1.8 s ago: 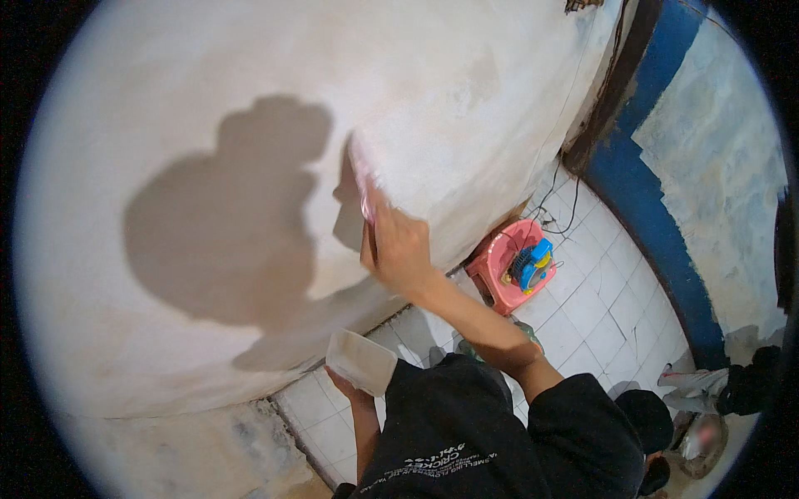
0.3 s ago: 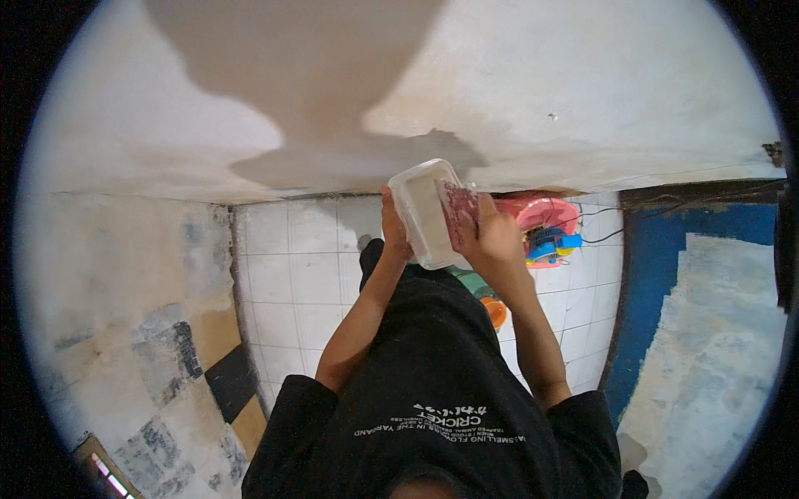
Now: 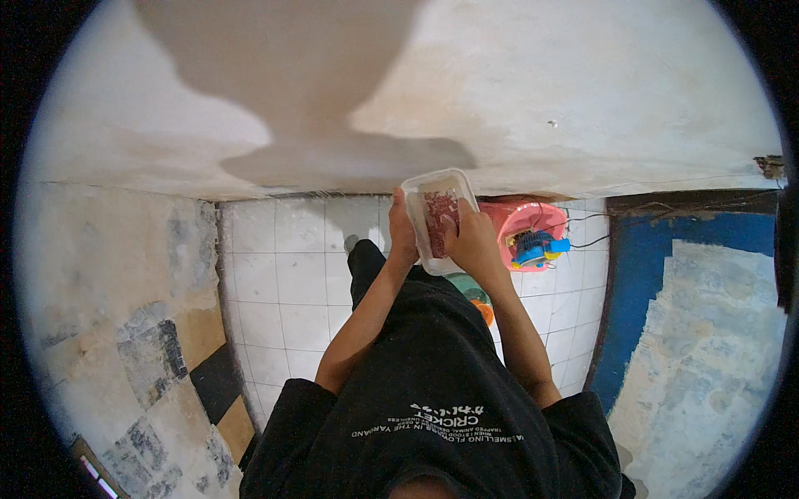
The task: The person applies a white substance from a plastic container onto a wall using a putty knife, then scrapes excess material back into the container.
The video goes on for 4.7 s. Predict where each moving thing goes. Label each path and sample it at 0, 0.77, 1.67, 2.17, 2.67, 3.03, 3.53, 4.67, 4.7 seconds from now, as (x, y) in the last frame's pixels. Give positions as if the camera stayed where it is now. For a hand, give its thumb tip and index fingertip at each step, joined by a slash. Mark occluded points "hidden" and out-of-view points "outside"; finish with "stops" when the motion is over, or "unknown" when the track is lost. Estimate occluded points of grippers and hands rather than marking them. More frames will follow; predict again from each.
translucent plastic container: (437, 220) (438, 244) (409, 271) (396, 252) (351, 245) (345, 283) (352, 288) (360, 291) (358, 293)
red putty knife: (441, 221) (441, 240) (416, 264) (397, 250) (405, 216) (405, 187) (401, 187) (441, 186) (439, 190)
left hand: (393, 190)/(424, 187) (403, 219)/(428, 221) (369, 248)/(396, 244) (361, 239)/(380, 231) (319, 240)/(333, 233) (313, 279)/(326, 274) (317, 287)/(329, 278) (324, 286)/(340, 277) (324, 287)/(339, 278)
right hand: (448, 219)/(458, 213) (441, 240)/(452, 235) (413, 267)/(424, 265) (401, 254)/(406, 248) (418, 214)/(415, 206) (417, 190)/(414, 182) (412, 185)/(404, 182) (447, 196)/(443, 188) (446, 198)/(442, 191)

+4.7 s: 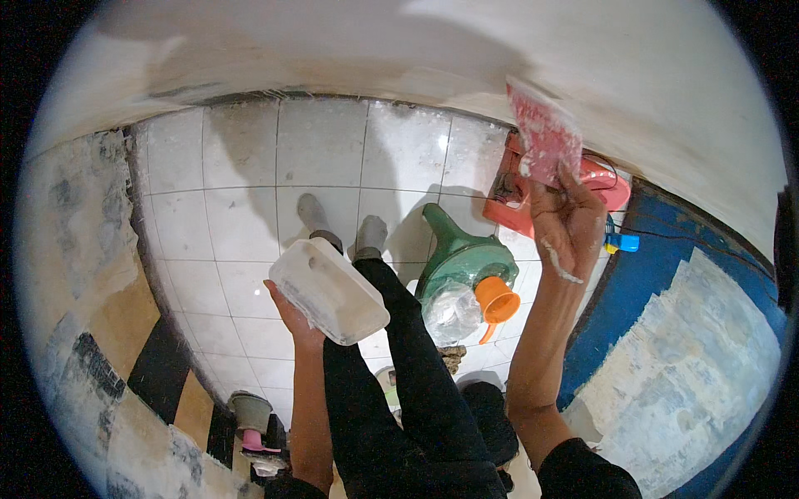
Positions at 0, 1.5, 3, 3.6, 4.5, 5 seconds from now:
translucent plastic container: (328, 291) (331, 295) (332, 279) (300, 295) (298, 304) (298, 302)
red putty knife: (544, 130) (554, 136) (588, 141) (617, 145) (418, 129) (426, 101)
left hand: (265, 285)/(294, 259) (270, 282)/(295, 262) (271, 268)/(299, 249) (243, 283)/(272, 262) (240, 293)/(265, 272) (241, 294)/(268, 275)
right hand: (558, 154)/(548, 133) (568, 151)/(559, 132) (599, 152)/(590, 132) (641, 172)/(632, 150) (437, 139)/(425, 118) (454, 93)/(433, 90)

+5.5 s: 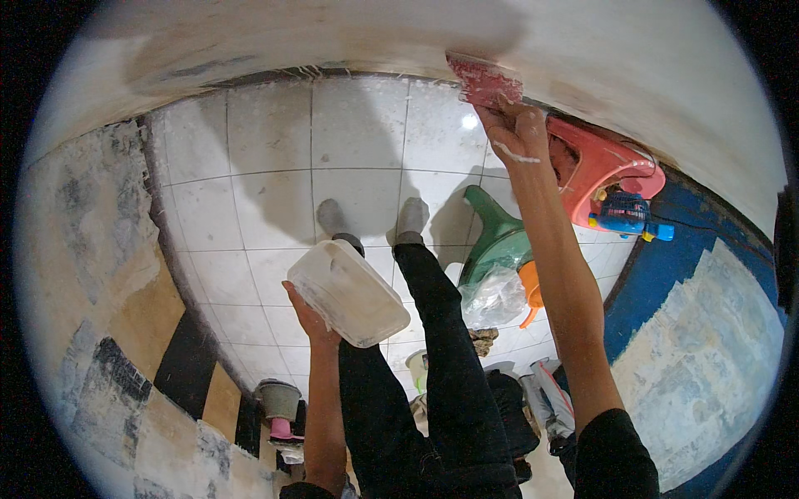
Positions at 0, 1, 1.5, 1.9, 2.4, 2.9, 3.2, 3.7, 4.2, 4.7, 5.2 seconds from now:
translucent plastic container: (348, 293) (331, 299) (328, 302) (330, 302) (344, 300) (364, 299) (369, 302) (373, 298) (350, 298) (334, 308) (317, 281)
red putty knife: (487, 80) (456, 67) (461, 91) (496, 67) (527, 92) (545, 101) (536, 123) (486, 133) (467, 80) (407, 75) (395, 126)
left hand: (283, 285)/(309, 263) (267, 292)/(300, 268) (267, 293)/(297, 272) (270, 294)/(298, 273) (282, 286)/(309, 266) (300, 285)/(328, 264) (308, 290)/(335, 268) (311, 290)/(339, 266) (289, 294)/(314, 273) (276, 308)/(300, 287) (253, 282)/(282, 255)
right hand: (504, 91)/(499, 75) (467, 67)/(452, 53) (485, 111)/(471, 90) (515, 78)/(507, 62) (546, 94)/(534, 76) (563, 94)/(550, 80) (564, 129)/(547, 115) (510, 148)/(493, 128) (499, 85)/(481, 72) (436, 75)/(415, 62) (409, 156)/(410, 137)

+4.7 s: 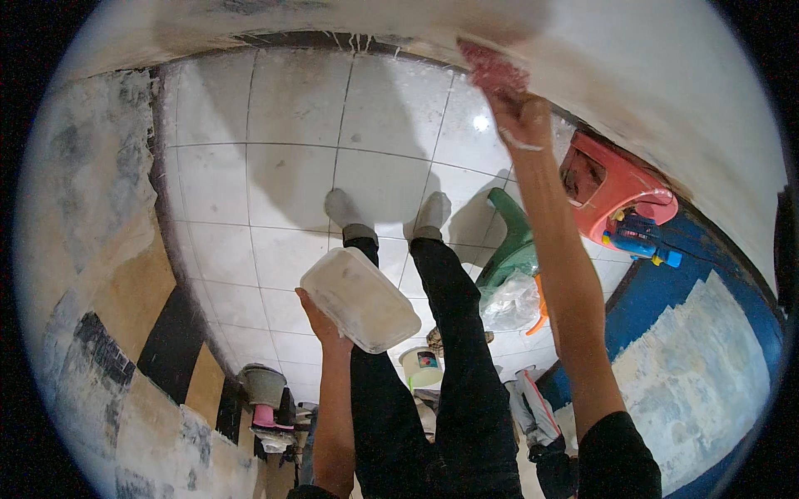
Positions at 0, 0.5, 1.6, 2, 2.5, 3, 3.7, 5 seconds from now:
translucent plastic container: (361, 299) (353, 269) (413, 212) (426, 215) (437, 219) (444, 235) (449, 242) (447, 243)
red putty knife: (496, 69) (480, 116) (411, 233) (437, 216) (409, 257) (464, 264) (475, 272) (411, 293)
left hand: (296, 293)/(324, 272) (279, 262)/(314, 234) (311, 210)/(360, 162) (327, 241)/(362, 180) (337, 250)/(373, 187) (369, 248)/(387, 195) (366, 256)/(397, 195) (337, 251)/(378, 187)
right hand: (525, 76)/(505, 58) (492, 150)/(492, 131) (436, 248)/(436, 218) (447, 266)/(425, 204) (435, 303)/(410, 242) (488, 286)/(472, 254) (497, 275)/(496, 251) (453, 320)/(443, 286)

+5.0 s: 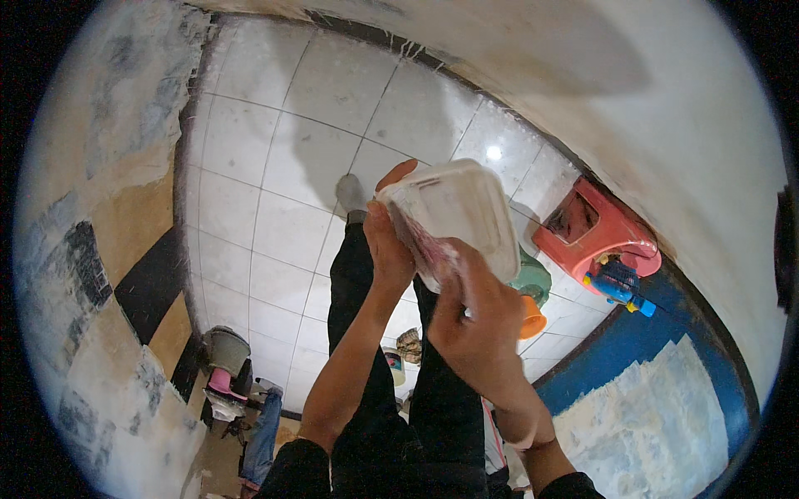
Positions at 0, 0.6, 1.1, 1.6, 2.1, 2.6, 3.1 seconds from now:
translucent plastic container: (452, 222) (438, 223) (449, 211) (429, 183) (429, 174) (444, 181) (483, 185)
red putty knife: (422, 245) (433, 235) (425, 219) (449, 168) (481, 176) (479, 187) (532, 179)
left hand: (368, 204)/(405, 170) (347, 206)/(392, 172) (347, 223)/(390, 176) (337, 194)/(375, 162) (344, 166)/(384, 138) (355, 141)/(417, 123) (384, 135)/(453, 125)
right hand: (450, 274)/(449, 242) (460, 264)/(461, 227) (448, 271)/(446, 220) (469, 223)/(465, 166) (508, 209)/(500, 183) (519, 189)/(532, 176) (575, 189)/(573, 188)

